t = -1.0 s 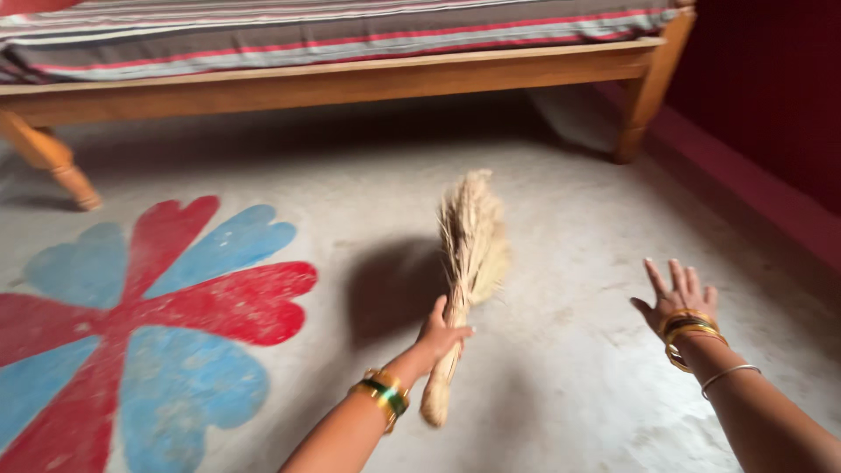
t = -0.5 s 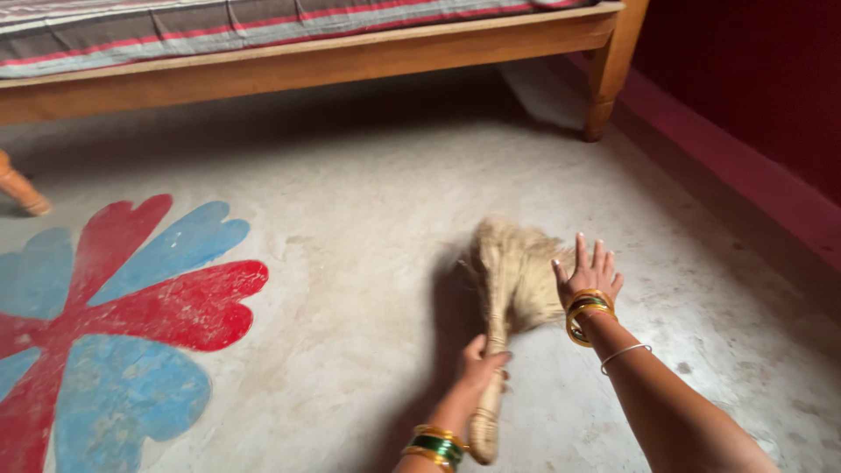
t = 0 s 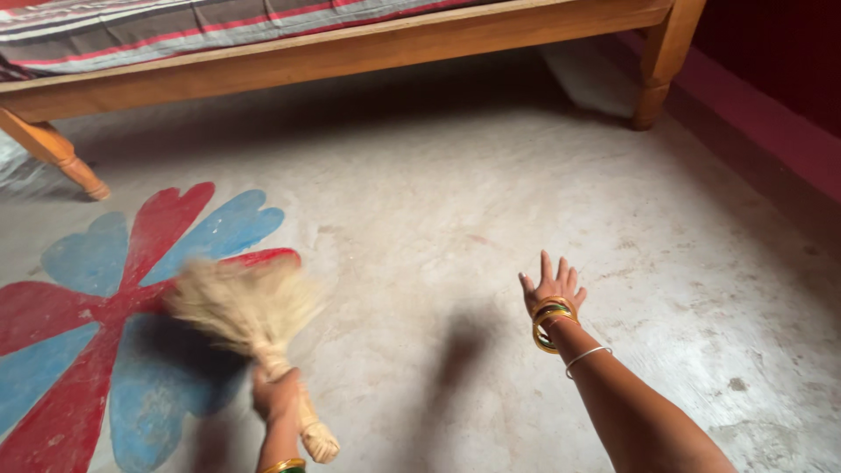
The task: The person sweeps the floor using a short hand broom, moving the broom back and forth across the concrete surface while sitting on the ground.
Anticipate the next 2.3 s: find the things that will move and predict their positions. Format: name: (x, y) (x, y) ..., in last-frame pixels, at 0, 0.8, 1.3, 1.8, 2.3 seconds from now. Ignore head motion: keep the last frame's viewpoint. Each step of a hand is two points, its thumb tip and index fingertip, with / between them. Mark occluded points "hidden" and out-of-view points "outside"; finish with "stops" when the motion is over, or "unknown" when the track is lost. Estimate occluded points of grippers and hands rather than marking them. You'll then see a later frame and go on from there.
short straw hand broom: (263, 342) (535, 316) (277, 344) (379, 260) (449, 313)
left hand: (301, 368)/(270, 358) (535, 364)/(520, 328) (316, 368)/(280, 361) (408, 317)/(372, 287) (456, 346)/(446, 329)
right hand: (524, 276)/(548, 252) (652, 278)/(689, 253) (591, 268)/(623, 247) (576, 266)/(606, 242) (624, 287)/(659, 266)

